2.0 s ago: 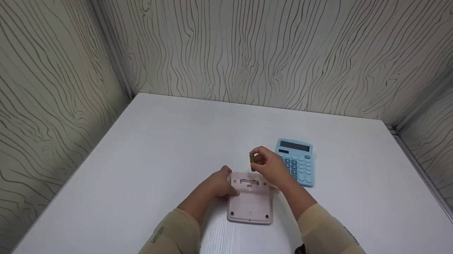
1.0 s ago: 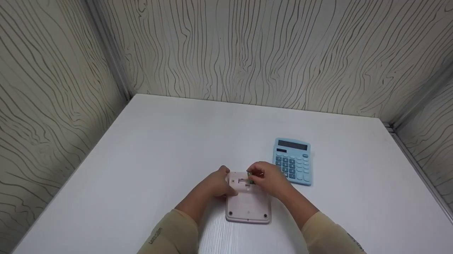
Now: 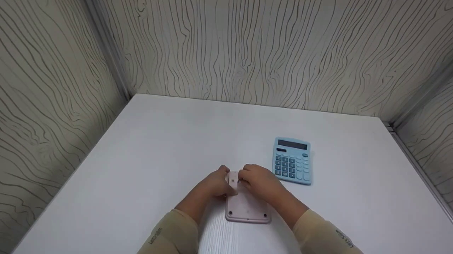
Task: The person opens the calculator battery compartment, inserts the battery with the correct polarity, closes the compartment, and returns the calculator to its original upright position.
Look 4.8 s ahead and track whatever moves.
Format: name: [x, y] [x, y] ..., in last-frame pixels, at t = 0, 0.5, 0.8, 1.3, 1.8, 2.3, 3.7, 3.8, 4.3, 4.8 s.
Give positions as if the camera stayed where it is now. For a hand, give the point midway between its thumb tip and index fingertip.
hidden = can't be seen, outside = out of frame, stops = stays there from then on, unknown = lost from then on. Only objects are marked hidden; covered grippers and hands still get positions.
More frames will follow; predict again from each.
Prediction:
right hand: [245, 187] [244, 189] [244, 189] [245, 189] [245, 189] [246, 190] [251, 187] [253, 186] [266, 185] [279, 183]

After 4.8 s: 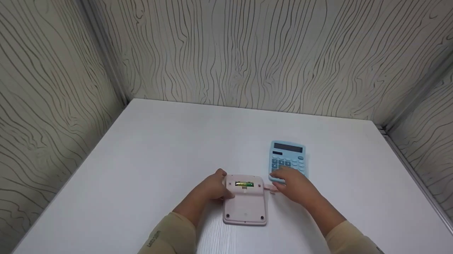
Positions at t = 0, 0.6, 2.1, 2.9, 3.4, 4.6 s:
small pink battery cover: [271, 188] [270, 187] [271, 184] [262, 174] [248, 176] [242, 180]
right hand: [276, 185] [276, 193] [280, 192] [271, 182] [257, 183] [248, 190]

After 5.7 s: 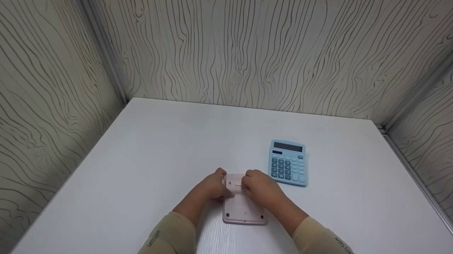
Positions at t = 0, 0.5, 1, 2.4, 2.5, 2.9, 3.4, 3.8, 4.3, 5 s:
pink calculator: [245, 199] [245, 199] [244, 199] [245, 199] [244, 199] [245, 199] [247, 191] [247, 183] [243, 179] [245, 174]
left hand: [236, 190] [236, 190] [236, 190] [236, 190] [236, 190] [236, 190] [239, 181] [242, 171] [242, 166] [245, 159]
right hand: [248, 193] [248, 194] [247, 195] [264, 191] [263, 192] [263, 193] [264, 184] [261, 173] [248, 172] [255, 169]

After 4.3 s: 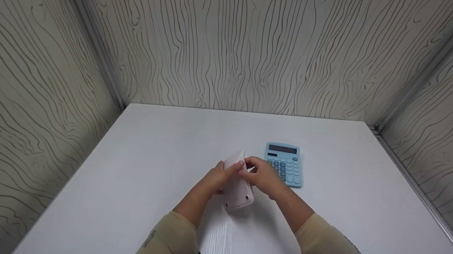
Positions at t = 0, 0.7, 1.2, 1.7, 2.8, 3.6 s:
pink calculator: [238, 181] [240, 176] [238, 166] [233, 164] [229, 161] [225, 164]
left hand: [237, 168] [240, 162] [235, 153] [231, 156] [217, 158] [215, 164]

